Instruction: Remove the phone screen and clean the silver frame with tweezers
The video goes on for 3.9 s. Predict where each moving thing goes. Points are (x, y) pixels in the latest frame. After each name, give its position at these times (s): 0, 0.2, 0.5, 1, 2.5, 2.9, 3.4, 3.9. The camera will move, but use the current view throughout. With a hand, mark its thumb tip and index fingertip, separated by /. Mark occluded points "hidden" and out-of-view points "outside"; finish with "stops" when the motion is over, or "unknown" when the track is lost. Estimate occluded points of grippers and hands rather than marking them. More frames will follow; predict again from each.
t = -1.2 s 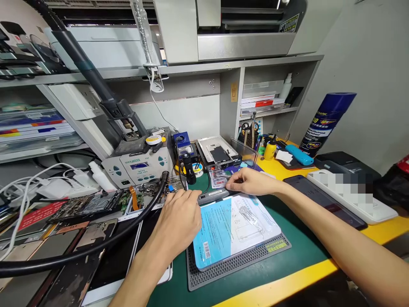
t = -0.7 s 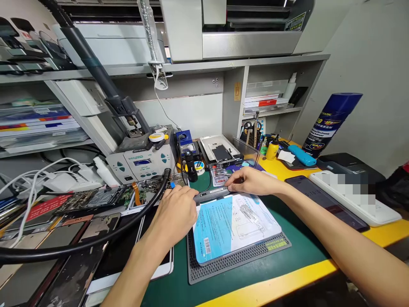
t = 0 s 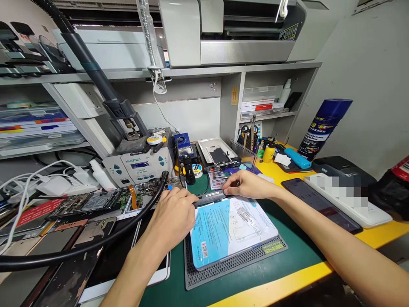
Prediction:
right hand: (225, 193)/(225, 194) (223, 176)/(229, 181) (233, 159)/(233, 163) (222, 159)/(221, 163) stops

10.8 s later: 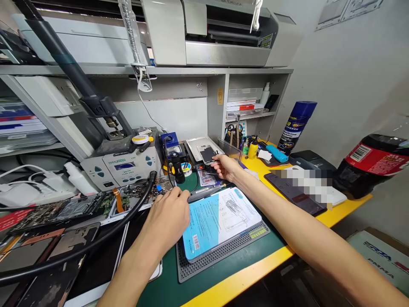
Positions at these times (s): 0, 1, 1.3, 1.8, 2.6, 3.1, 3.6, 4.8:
black phone screen with silver frame: (208, 153) (207, 154) (208, 153) (208, 154) (207, 154) (208, 154) hidden (228, 149)
left hand: (181, 201)/(187, 199) (180, 201)/(187, 201) (182, 200)/(188, 199) (182, 201)/(188, 200) (182, 200)/(188, 199) (182, 200)/(188, 199) (182, 201)/(188, 200) (180, 190)/(185, 186)

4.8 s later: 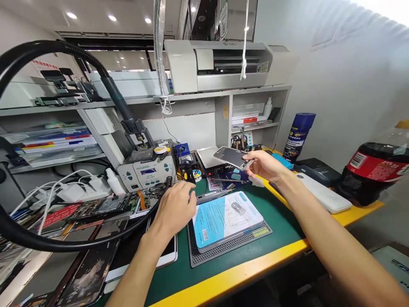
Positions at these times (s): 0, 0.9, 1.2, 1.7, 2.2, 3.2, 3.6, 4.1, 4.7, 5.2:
black phone screen with silver frame: (233, 157) (213, 193) (207, 193) (231, 205) (226, 212) (233, 213) (233, 216) (234, 220) stops
silver razor blade: hidden hidden hidden (268, 219) (259, 212) (242, 207) (226, 211) (223, 215) (221, 212) (221, 217)
left hand: (192, 191)/(196, 188) (216, 212)/(208, 187) (211, 207)/(200, 185) (230, 219)/(221, 198) (215, 212)/(212, 202) (226, 241)/(230, 231) (287, 261)/(276, 235) (282, 249)/(270, 223) (294, 240)/(275, 211) (292, 242)/(280, 218)
right hand: (239, 154)/(240, 163) (236, 185)/(240, 200) (249, 240)/(238, 219) (273, 219)/(269, 218) (264, 215)/(263, 216) (246, 205)/(250, 210) (229, 211)/(230, 211) (231, 216)/(232, 218) (227, 213)/(226, 213) (228, 216)/(223, 218)

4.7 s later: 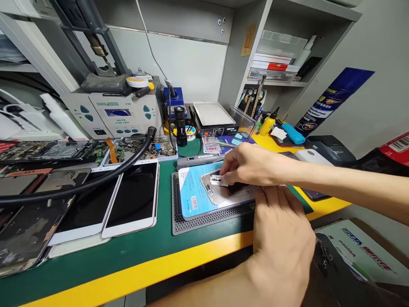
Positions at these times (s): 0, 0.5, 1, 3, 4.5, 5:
black phone screen with silver frame: (226, 187) (228, 189) (231, 188) (233, 186) hidden (234, 180)
silver razor blade: (218, 180) (217, 185) (221, 188) (219, 188) (220, 182) (220, 181)
left hand: (295, 218)/(282, 186) (291, 218)/(283, 194) (291, 231)/(289, 207) (285, 225)/(288, 211) unknown
right hand: (227, 182)/(224, 182) (226, 185)/(220, 186) (224, 194)/(217, 184) (233, 187)/(212, 187) (224, 194)/(231, 191) (225, 192)/(226, 189)

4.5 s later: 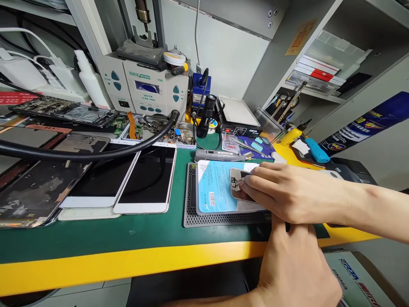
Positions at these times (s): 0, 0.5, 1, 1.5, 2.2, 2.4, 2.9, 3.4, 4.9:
silver razor blade: (242, 183) (241, 182) (240, 182) (239, 182) (238, 178) (237, 179) (237, 175) stops
right hand: (248, 198)/(251, 195) (247, 196)/(246, 192) (247, 196)/(247, 193) (246, 197)/(243, 192) (244, 192)/(243, 187) (244, 194)/(243, 190) (241, 188)/(243, 184) (240, 188)/(243, 184) (249, 186)/(243, 183)

